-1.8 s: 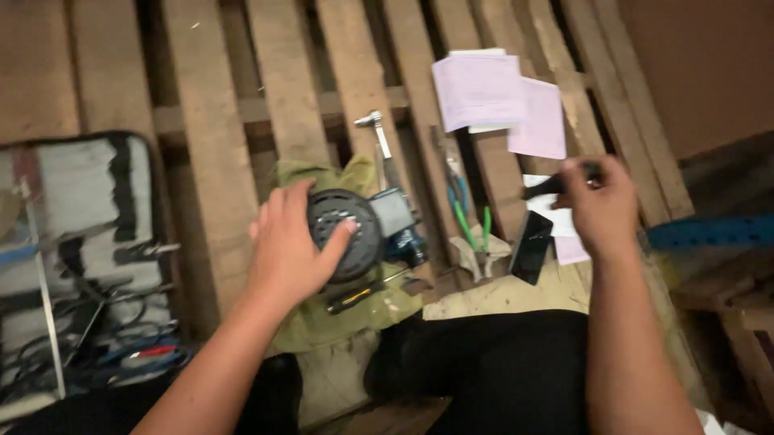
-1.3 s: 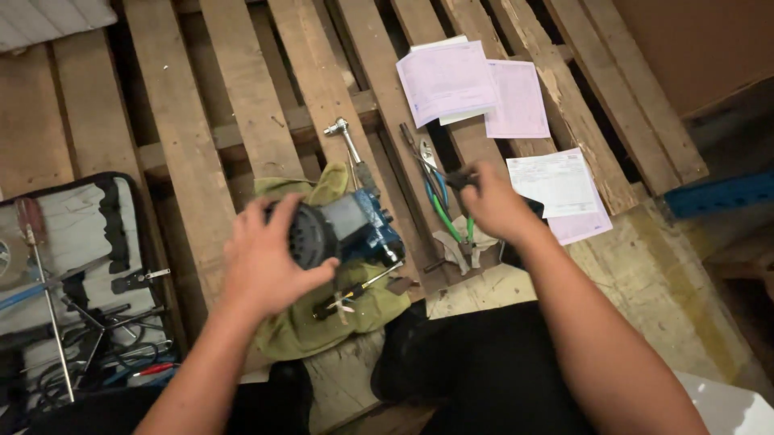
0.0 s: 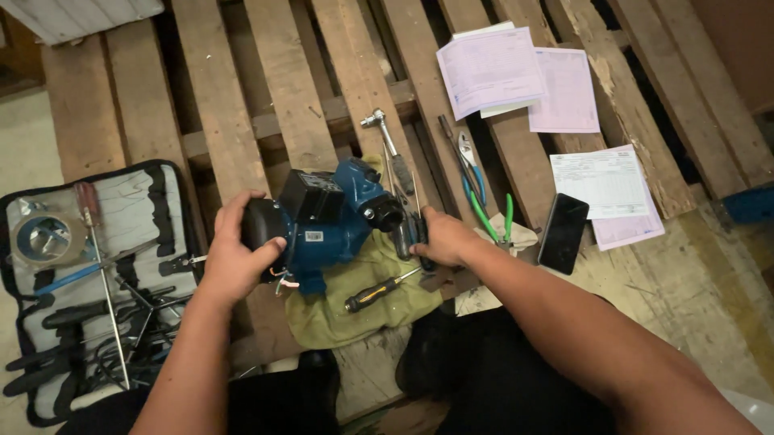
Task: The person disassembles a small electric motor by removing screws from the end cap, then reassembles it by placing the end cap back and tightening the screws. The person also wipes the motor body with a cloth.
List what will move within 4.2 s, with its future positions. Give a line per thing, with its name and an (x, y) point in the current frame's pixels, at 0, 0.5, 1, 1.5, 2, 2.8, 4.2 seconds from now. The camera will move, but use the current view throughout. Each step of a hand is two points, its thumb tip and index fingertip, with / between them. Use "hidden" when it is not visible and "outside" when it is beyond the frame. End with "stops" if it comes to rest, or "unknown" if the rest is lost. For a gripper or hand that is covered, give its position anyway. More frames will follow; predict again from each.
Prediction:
blue electric pump motor: (322, 222) (320, 226) (312, 225) (324, 216) (325, 228) (340, 222) (340, 222)
green-handled pliers: (497, 230) (497, 230) (497, 230) (497, 230) (497, 230) (497, 220) (390, 155)
left hand: (285, 239)/(261, 189) (287, 243)/(262, 192) (281, 251)/(258, 201) (289, 262)/(264, 197) (277, 251)/(284, 206) (263, 251)/(270, 196) (250, 247)/(251, 190)
right hand: (414, 250)/(427, 218) (423, 208)/(440, 197) (344, 190)/(364, 193) (359, 207)/(373, 192) (379, 221)/(386, 200) (494, 245)/(509, 249) (499, 215)/(520, 206)

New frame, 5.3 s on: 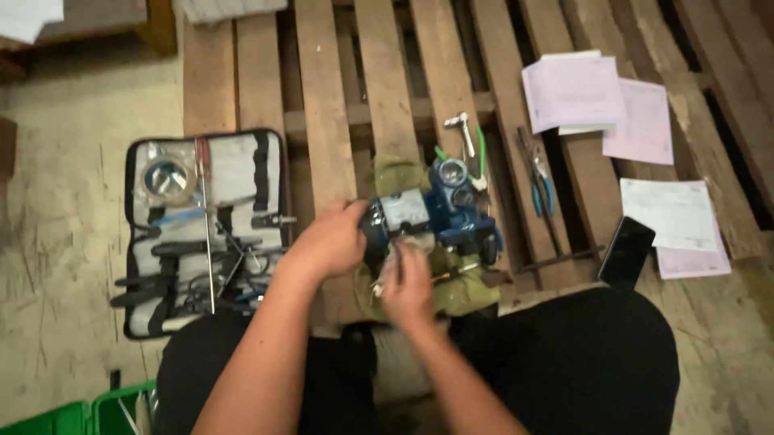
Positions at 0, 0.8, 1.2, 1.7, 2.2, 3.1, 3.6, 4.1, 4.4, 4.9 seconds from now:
small off-white rag: (402, 256) hidden hidden (507, 234) hidden hidden hidden (400, 255) (411, 255) (398, 250)
left hand: (361, 233)/(364, 203) (399, 239)/(393, 196) (400, 236)/(396, 189) (398, 239)/(394, 195) (397, 236)/(390, 198) (401, 238)/(395, 199) (404, 237)/(399, 195) (406, 240)/(403, 185) (384, 224)/(393, 189) (370, 205)/(388, 183)
right hand: (395, 262)/(403, 243) (405, 252)/(428, 203) (408, 252)/(428, 205) (514, 236)/(524, 216) (470, 146)/(445, 169) (459, 154)/(448, 183) (458, 231)/(464, 222) (420, 255)/(416, 260) (422, 240)/(426, 239) (401, 253)/(398, 242)

